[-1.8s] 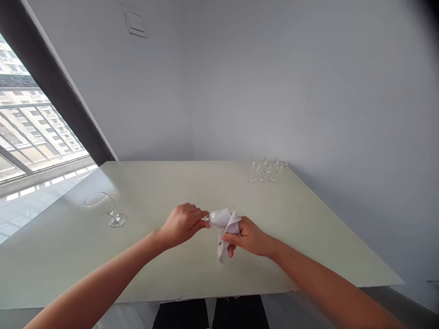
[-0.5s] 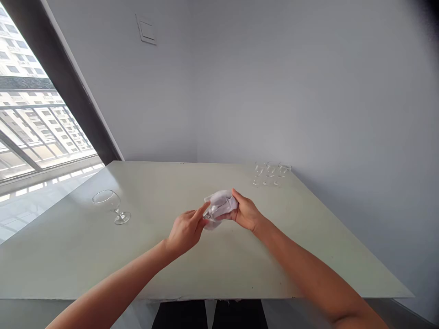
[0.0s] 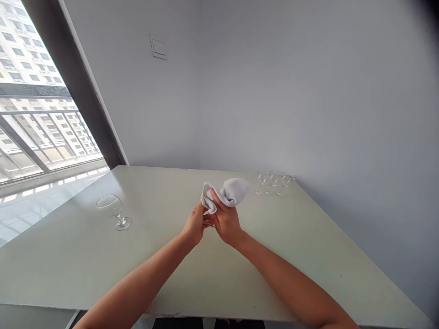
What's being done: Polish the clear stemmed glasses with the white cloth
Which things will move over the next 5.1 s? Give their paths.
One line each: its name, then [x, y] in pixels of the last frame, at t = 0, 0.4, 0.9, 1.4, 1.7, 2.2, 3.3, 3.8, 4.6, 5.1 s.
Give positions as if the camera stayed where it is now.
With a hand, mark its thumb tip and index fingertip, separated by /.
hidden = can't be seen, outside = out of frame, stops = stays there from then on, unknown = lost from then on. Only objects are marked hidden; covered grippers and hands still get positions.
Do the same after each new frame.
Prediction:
white cloth: [225, 194] [218, 205] [213, 225] [215, 212] [221, 220] [207, 240] [205, 253] [203, 264] [213, 230] [223, 219]
clear stemmed glass: [209, 202] [210, 198] [206, 208] [195, 205] [202, 206] [205, 201] [246, 181] stops
clear stemmed glass: [113, 211] [113, 211] [113, 211] [113, 211] [113, 211] [113, 211] [113, 211] [113, 211] [122, 208] [203, 192]
left hand: [206, 201]/[214, 203] [206, 201]/[207, 196] [213, 211]/[208, 198] [202, 204]/[196, 200] [207, 205]/[203, 202] [210, 197]/[197, 186] [252, 187]/[247, 177] [222, 202]/[222, 195] [137, 208]/[127, 206] [208, 200]/[197, 186]
right hand: [211, 213]/[204, 202] [226, 199]/[219, 204] [215, 211]/[210, 217] [215, 224]/[208, 215] [217, 216]/[212, 213] [209, 219]/[208, 227] [213, 255]/[203, 262] [210, 256]/[201, 262] [218, 221]/[218, 222] [233, 203]/[231, 205]

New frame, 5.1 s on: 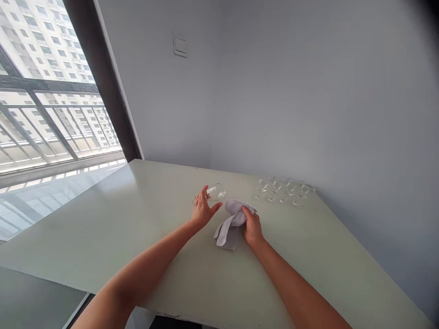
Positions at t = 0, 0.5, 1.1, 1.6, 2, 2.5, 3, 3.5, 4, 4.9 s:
white cloth: [231, 224] [230, 223] [226, 232] [229, 237] [236, 226] [228, 221] [226, 223] [238, 214] [238, 230] [228, 239]
clear stemmed glass: [213, 193] [220, 204] [222, 207] [226, 211] [228, 208] [226, 206] [224, 212] [227, 207] [230, 226] [226, 224]
left hand: [218, 202]/[208, 187] [226, 215]/[215, 195] [224, 214]/[221, 198] [223, 215]/[222, 207] [226, 215]/[221, 208] [223, 214]/[218, 207] [224, 215]/[221, 208] [225, 215]/[221, 206] [227, 233]/[228, 219] [219, 230]/[223, 219]
right hand: [243, 208]/[241, 209] [237, 212]/[236, 215] [228, 217]/[227, 220] [230, 217]/[226, 214] [242, 207]/[244, 213] [240, 210]/[240, 213] [228, 218]/[225, 215] [242, 219]/[242, 207] [235, 238]/[235, 245] [234, 224]/[229, 233]

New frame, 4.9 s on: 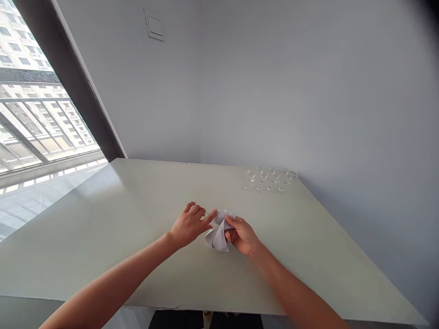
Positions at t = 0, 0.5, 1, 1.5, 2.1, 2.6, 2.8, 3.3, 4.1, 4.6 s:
white cloth: [219, 231] [221, 227] [222, 225] [222, 227] [223, 234] [226, 221] [236, 204] [221, 208] [224, 197] [212, 220]
clear stemmed glass: [217, 218] [216, 215] [218, 214] [218, 216] [220, 219] [211, 229] [208, 216] [218, 216] [209, 192] [206, 201]
left hand: [211, 223]/[215, 212] [211, 224]/[213, 212] [211, 217]/[213, 210] [212, 221]/[215, 211] [216, 225]/[212, 217] [204, 229]/[206, 239] [201, 222]/[200, 226] [209, 223]/[210, 218] [204, 194]/[211, 191] [214, 203]/[211, 194]
right hand: [225, 217]/[221, 225] [222, 218]/[220, 223] [226, 214]/[223, 217] [228, 217]/[225, 220] [224, 229]/[221, 232] [230, 227]/[218, 227] [231, 230]/[222, 213] [229, 198]/[221, 204] [224, 203]/[215, 194] [216, 205]/[208, 210]

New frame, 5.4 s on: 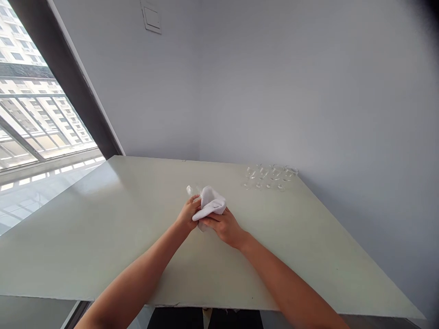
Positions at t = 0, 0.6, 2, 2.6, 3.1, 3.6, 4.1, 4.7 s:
white cloth: [209, 206] [215, 208] [211, 237] [209, 230] [212, 230] [219, 225] [232, 216] [213, 220]
clear stemmed glass: [195, 198] [194, 198] [216, 203] [239, 176] stops
left hand: [206, 199]/[203, 196] [204, 196]/[198, 193] [221, 211]/[212, 193] [224, 216]/[226, 208] [211, 202]/[213, 200] [222, 221]/[224, 210] [204, 200]/[198, 201] [201, 202]/[202, 197]
right hand: [209, 222]/[197, 219] [217, 206]/[216, 203] unknown

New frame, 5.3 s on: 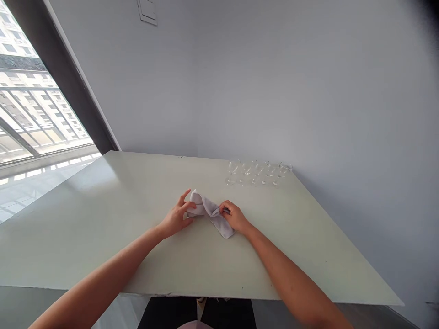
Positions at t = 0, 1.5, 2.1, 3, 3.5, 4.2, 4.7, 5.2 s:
white cloth: [209, 213] [198, 216] [204, 233] [204, 230] [205, 231] [203, 235] [199, 230] [174, 179]
left hand: [194, 220]/[196, 210] [177, 209]/[176, 212] [184, 221]/[182, 222] [184, 225]/[181, 218] [181, 226]/[180, 219] [216, 247]/[211, 248] [215, 249]/[212, 218] [185, 185]/[183, 176]
right hand: [223, 213]/[221, 214] [228, 228]/[228, 228] [223, 220]/[223, 214] [226, 221]/[223, 207] [226, 224]/[224, 210] [230, 213]/[228, 203] [231, 210]/[228, 208] [231, 210]/[229, 214]

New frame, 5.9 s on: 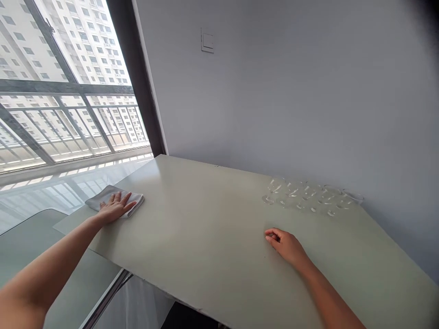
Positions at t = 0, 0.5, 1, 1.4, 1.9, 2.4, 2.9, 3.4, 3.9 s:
white cloth: [115, 201] [183, 236] [230, 247] [238, 190] [252, 182] [234, 232] [389, 278] outside [287, 260]
left hand: [134, 202]/[129, 194] [190, 252]/[197, 228] [214, 206]/[217, 206] unknown
right hand: [268, 237]/[265, 236] [267, 232]/[263, 232] [220, 261]/[220, 236] [226, 192]/[234, 186] [240, 180]/[248, 177] [230, 248]/[226, 224] [362, 273]/[367, 258] outside/[389, 314] [276, 255]/[270, 246]

